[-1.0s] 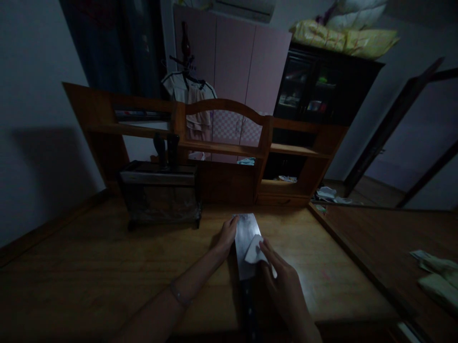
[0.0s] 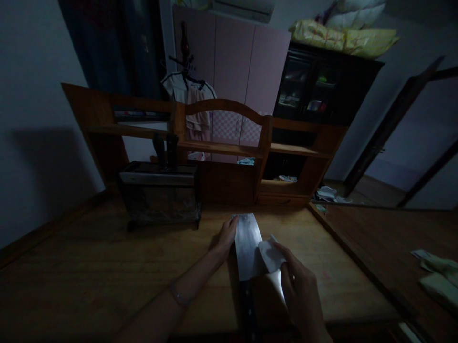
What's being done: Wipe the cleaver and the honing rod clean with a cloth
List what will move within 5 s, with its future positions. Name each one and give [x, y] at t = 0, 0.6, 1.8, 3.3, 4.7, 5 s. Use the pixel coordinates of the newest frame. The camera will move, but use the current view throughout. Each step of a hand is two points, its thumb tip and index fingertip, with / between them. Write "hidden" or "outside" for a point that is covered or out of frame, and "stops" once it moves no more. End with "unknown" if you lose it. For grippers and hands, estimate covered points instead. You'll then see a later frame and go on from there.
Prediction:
white wiping cloth: [271, 254] [275, 256] [275, 262] [276, 260] [260, 259] [252, 247]
right hand: [286, 264]/[275, 242] [292, 266]/[281, 244] [294, 263]/[280, 255] [294, 253]/[282, 258] [268, 282]/[257, 262] [255, 266]/[249, 247]

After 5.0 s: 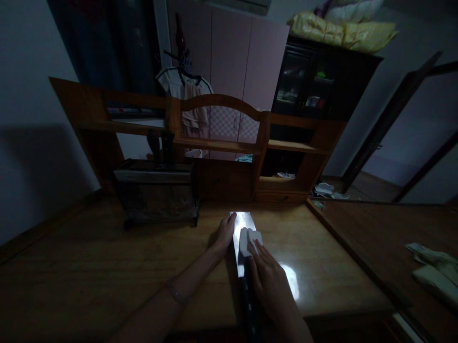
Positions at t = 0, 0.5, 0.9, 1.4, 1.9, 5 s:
white wiping cloth: [250, 243] [239, 260] [253, 265] [262, 267] [262, 265] [246, 255]
right hand: [253, 262]/[247, 243] [250, 282]/[236, 263] [264, 284]/[252, 270] [273, 285]/[262, 277] [273, 282]/[262, 267] [244, 282]/[242, 256]

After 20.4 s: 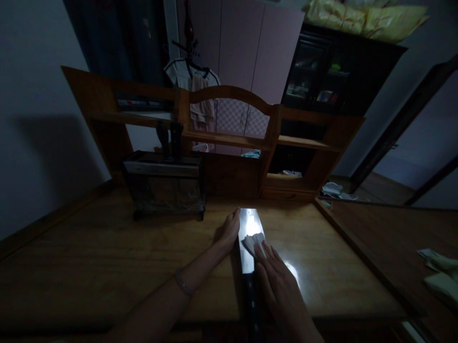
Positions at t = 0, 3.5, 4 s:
steel cleaver with black handle: [250, 258] hidden [247, 245]
white wiping cloth: [254, 245] hidden [243, 272]

